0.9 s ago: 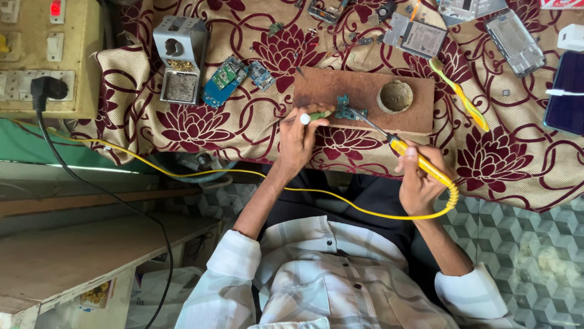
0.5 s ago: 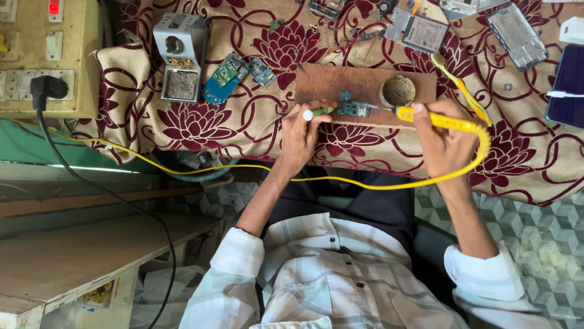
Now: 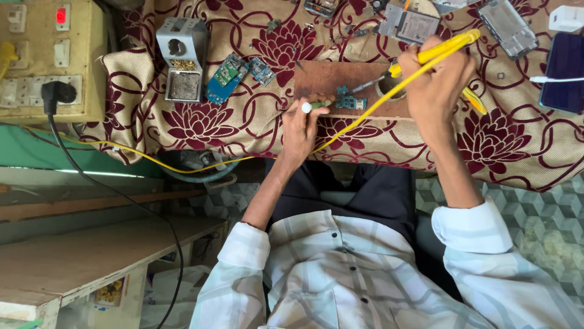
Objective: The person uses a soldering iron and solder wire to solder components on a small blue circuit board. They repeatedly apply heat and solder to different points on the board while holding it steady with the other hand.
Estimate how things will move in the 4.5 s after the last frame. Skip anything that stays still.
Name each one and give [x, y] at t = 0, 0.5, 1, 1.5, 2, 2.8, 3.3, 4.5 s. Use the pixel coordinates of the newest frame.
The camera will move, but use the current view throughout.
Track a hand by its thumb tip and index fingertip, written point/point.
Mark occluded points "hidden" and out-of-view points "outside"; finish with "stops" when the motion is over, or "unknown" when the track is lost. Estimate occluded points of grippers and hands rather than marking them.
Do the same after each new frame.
yellow soldering iron: [406, 66] [412, 74] [404, 82] [382, 141] [452, 128] [442, 116] [415, 115] [422, 130]
left hand: [319, 106]/[323, 101] [318, 105]/[324, 100] [316, 106]/[321, 100] [313, 103]/[319, 97] [311, 102]/[310, 101] [316, 104]/[320, 101] stops
right hand: [412, 52]/[421, 66] [414, 61]/[426, 83] [402, 67]/[411, 86] [376, 148]/[376, 131] [458, 136]/[461, 126] [453, 117]/[453, 112] [431, 120]/[428, 111] [436, 126]/[439, 135]

